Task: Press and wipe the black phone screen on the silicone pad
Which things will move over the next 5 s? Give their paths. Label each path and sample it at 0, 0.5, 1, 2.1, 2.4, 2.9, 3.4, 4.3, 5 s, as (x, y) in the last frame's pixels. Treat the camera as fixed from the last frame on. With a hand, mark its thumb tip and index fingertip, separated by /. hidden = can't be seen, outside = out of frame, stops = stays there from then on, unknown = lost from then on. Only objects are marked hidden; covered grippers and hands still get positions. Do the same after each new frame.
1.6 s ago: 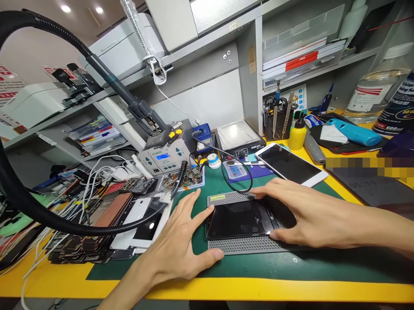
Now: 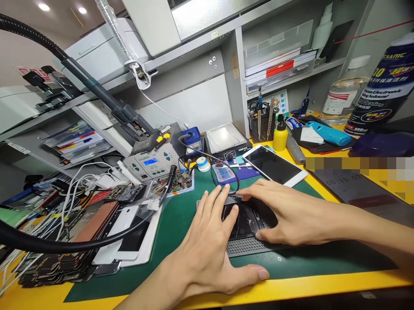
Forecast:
left hand: (262, 278)/(243, 205) (243, 279)/(225, 213) (258, 276)/(238, 204) (258, 291)/(243, 206) (246, 289)/(236, 218) (255, 262)/(240, 208) (247, 265)/(236, 213) (254, 260)/(240, 208) (268, 280)/(254, 211)

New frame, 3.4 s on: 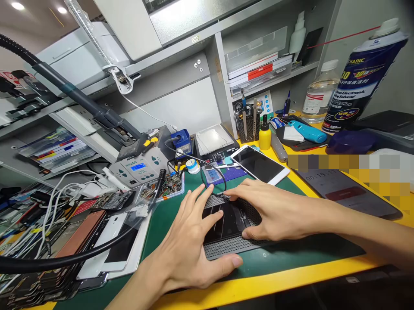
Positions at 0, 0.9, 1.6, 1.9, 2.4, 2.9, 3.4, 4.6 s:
black smartphone: (225, 221) (225, 222) (228, 220) (226, 219) (224, 221) (219, 223) stops
left hand: (234, 264)/(224, 214) (240, 259)/(228, 209) (254, 277)/(240, 210) (254, 288)/(244, 216) outside/(247, 233) (255, 299)/(244, 228) (217, 286)/(205, 239) (207, 280)/(190, 241)

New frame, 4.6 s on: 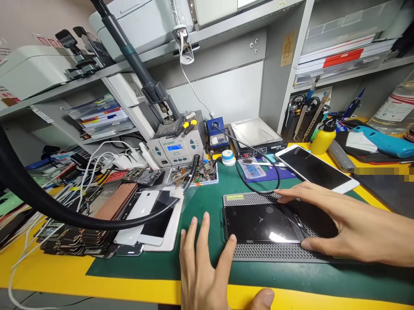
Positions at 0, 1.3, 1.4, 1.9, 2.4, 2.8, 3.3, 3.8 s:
black smartphone: (264, 223) (265, 224) (264, 224) (265, 224) (265, 224) (264, 224) (273, 223) (279, 223)
left hand: (252, 281)/(237, 236) (254, 245)/(241, 216) (252, 242)/(239, 214) (253, 253)/(235, 217) (248, 237)/(231, 208) (253, 248)/(232, 212) (285, 259)/(258, 207) (299, 268)/(276, 209)
right hand: (306, 236)/(276, 196) (304, 240)/(276, 196) (304, 240)/(276, 196) (304, 241)/(276, 194) (305, 242)/(275, 196) (307, 242)/(276, 195) (311, 247)/(275, 193) (313, 246)/(276, 193)

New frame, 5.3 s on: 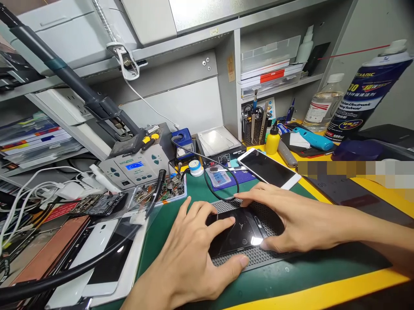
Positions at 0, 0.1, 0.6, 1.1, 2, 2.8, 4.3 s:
black smartphone: (235, 231) (236, 230) (234, 232) (236, 233) (246, 228) (249, 229) (237, 230)
left hand: (243, 262)/(237, 220) (247, 259)/(237, 218) (245, 271)/(236, 223) (254, 271)/(239, 215) (264, 275)/(248, 208) (251, 247)/(255, 215) (265, 300)/(262, 235)

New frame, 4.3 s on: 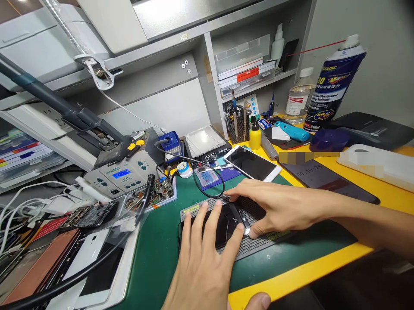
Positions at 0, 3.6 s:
black smartphone: (221, 226) (154, 235)
left hand: (250, 287)/(244, 227) (129, 271)/(154, 242)
right hand: (251, 238)/(226, 196) (154, 261)/(190, 235)

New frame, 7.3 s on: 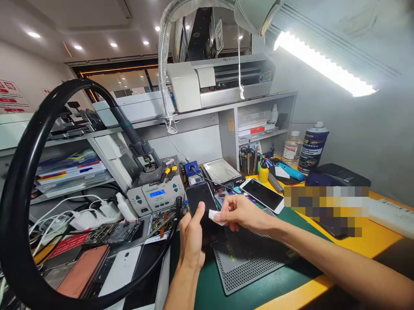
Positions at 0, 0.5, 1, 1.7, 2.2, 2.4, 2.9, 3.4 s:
black smartphone: hidden hidden (219, 222) (227, 236) (227, 238) (228, 239) (228, 236) (219, 226)
small white wipe: (215, 216) (219, 225) (226, 203) (238, 198) (239, 205) (240, 205) (234, 202) (229, 198)
right hand: (214, 220)/(225, 217) (217, 227)/(230, 225) (225, 207)/(235, 206) (238, 198)/(237, 195) (235, 198)/(240, 205) (237, 198)/(241, 205) (231, 194)/(236, 205) (228, 192)/(238, 201)

